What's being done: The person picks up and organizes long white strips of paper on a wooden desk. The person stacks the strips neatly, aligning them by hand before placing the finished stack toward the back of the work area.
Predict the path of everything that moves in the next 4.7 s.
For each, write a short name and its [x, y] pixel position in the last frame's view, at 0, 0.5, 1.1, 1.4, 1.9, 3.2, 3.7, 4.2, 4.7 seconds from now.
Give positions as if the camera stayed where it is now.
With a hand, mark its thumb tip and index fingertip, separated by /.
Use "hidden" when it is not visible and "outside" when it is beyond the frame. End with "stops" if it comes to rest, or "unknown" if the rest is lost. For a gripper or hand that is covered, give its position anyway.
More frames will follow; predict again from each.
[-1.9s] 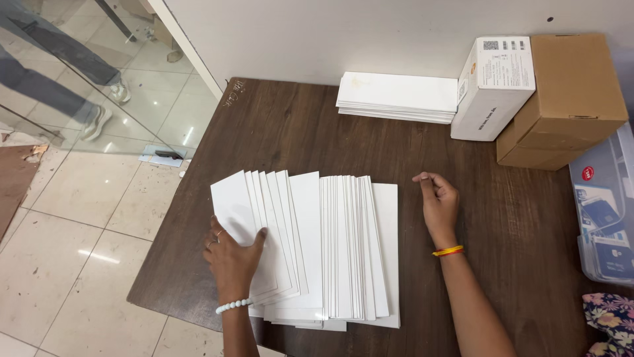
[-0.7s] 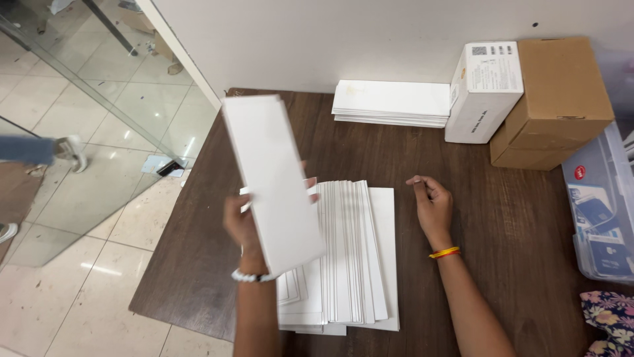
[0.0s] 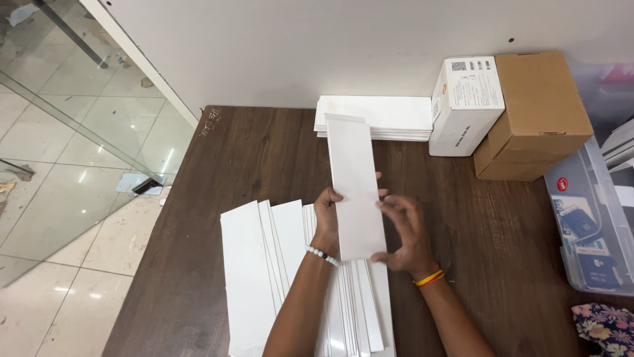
bunch of white paper strips: [355, 186] [359, 180] [357, 176] [375, 174] [314, 126] [364, 110] [371, 114] stops
left hand: [338, 195]/[371, 171] [344, 178]/[375, 173] [345, 176]/[380, 170] [358, 178]/[384, 178] [322, 174]/[342, 160] [320, 175]/[347, 171] [334, 173]/[353, 171] [361, 201]/[353, 200] [361, 193]/[355, 201]
right hand: [365, 260]/[379, 203] [351, 255]/[357, 220] [385, 210]/[383, 197] [399, 203]/[394, 190] [383, 143]/[359, 129] [383, 129]/[381, 110] [417, 177]/[418, 168] [403, 201]/[398, 194] [374, 238]/[378, 218]

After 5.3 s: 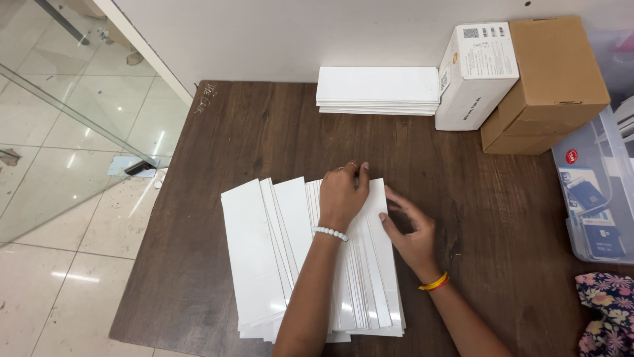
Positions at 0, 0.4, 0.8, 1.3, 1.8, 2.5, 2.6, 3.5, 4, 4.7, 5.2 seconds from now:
bunch of white paper strips: [257, 249] [257, 249] [258, 251] [257, 255] [292, 226] [414, 232] [419, 228] [400, 214] [408, 213] [422, 225] [427, 226]
left hand: [365, 165]/[360, 177] [355, 161]/[345, 147] [290, 244]/[224, 225] [278, 258]/[219, 241] [305, 250]/[268, 215] [431, 238]/[361, 191] [419, 227]/[352, 189] [393, 209]/[336, 189] [403, 209]/[339, 186] [425, 223]/[345, 195] [424, 227]/[345, 200]
right hand: [381, 215]/[387, 192] [387, 206]/[393, 186] [390, 202]/[392, 187] [394, 199]/[395, 186] [422, 265]/[395, 233] [473, 265]/[474, 256] [477, 266]/[480, 255] [470, 241]/[467, 229] [476, 243]/[472, 229] [474, 248]/[477, 237] [482, 248]/[482, 237]

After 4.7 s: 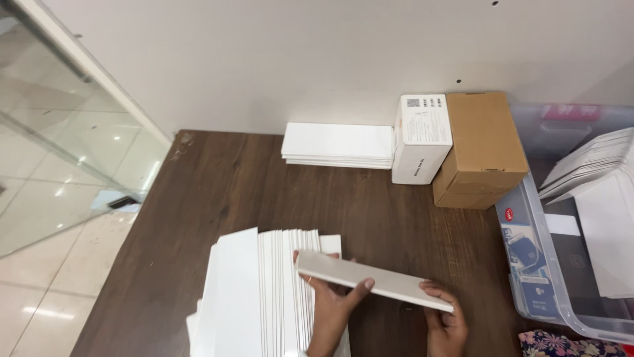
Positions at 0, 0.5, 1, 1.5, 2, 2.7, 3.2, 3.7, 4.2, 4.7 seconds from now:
bunch of white paper strips: [373, 280] [370, 297] [403, 316] [444, 338] [443, 339] [438, 344] [441, 346] [349, 273] [317, 169] [328, 145]
left hand: [368, 282]/[299, 251] [366, 286]/[298, 256] [347, 277]/[325, 256] [378, 301]/[359, 279] [381, 293]/[367, 278] [384, 291]/[369, 275] [388, 301]/[403, 283] [324, 244]/[337, 227] [288, 171]/[296, 155] [296, 163]/[307, 153]
right hand: [425, 302]/[426, 292] [427, 304]/[427, 293] [454, 305]/[470, 294] [495, 316]/[526, 308] [508, 319]/[515, 312] [502, 321]/[512, 317] [504, 330]/[512, 326] [404, 284]/[391, 265] [357, 175]/[356, 173] [361, 173]/[353, 158]

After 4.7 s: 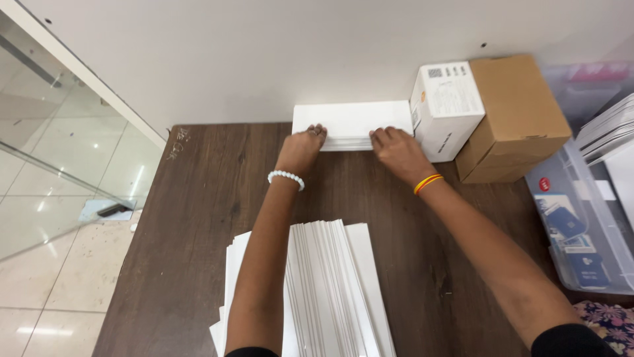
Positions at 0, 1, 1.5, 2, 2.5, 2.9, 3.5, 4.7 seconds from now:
bunch of white paper strips: [352, 119] [356, 134] stops
bunch of white paper strips: hidden [282, 303] [275, 294] [251, 283] [256, 292] [353, 288] [347, 294] [335, 192]
left hand: [311, 144]/[321, 132] [300, 216]/[277, 192] [298, 285]/[238, 251] [253, 273]/[242, 250] [255, 305]/[216, 277] [264, 282]/[237, 265] [272, 287]/[270, 269] [295, 198]/[308, 179]
right hand: [384, 149]/[376, 133] [405, 233]/[402, 224] [414, 274]/[411, 263] [413, 282]/[410, 270] [383, 320]/[371, 286] [425, 268]/[437, 245] [429, 269]/[410, 259] [398, 176]/[386, 174]

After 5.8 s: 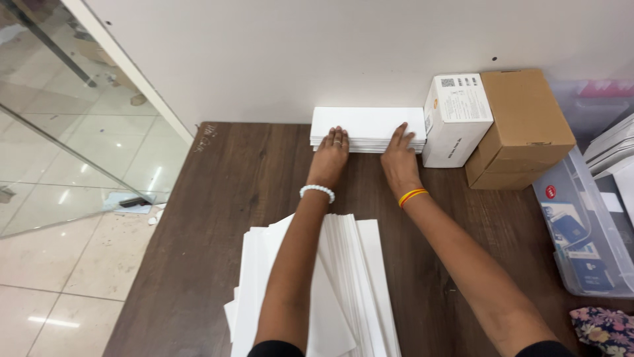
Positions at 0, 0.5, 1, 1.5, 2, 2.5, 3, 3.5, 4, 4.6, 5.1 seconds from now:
bunch of white paper strips: [368, 123] [369, 137] stops
bunch of white paper strips: [317, 293] [317, 293] [317, 293] [319, 288] [323, 294] [314, 294] [313, 292] [298, 305] [323, 296] [332, 287] [333, 287]
left hand: [337, 148]/[344, 129] [335, 196]/[325, 172] [278, 271]/[256, 257] [322, 286]/[281, 265] [341, 285]/[281, 257] [342, 288]/[289, 256] [336, 285]/[284, 257] [284, 294]/[309, 268] [315, 284]/[311, 254] [329, 281]/[324, 252] [329, 281]/[325, 252]
right hand: [399, 150]/[399, 134] [410, 206]/[422, 181] [403, 247]/[408, 230] [335, 316]/[334, 284] [342, 316]/[341, 283] [356, 299]/[356, 274] [360, 301]/[358, 279] outside/[333, 330] outside/[348, 320] [365, 349]/[359, 306] [367, 347]/[359, 302]

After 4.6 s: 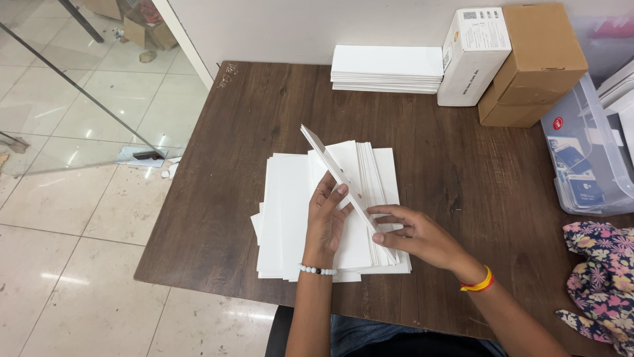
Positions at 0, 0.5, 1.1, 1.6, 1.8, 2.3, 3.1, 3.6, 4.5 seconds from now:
right hand: [376, 239]/[370, 214] [377, 238]/[370, 212] [378, 235]/[371, 210] [386, 226]/[376, 207] [389, 225]/[380, 207] [377, 235]/[373, 214] [375, 230]/[374, 211] [374, 233]/[371, 212] [478, 188]/[471, 182]

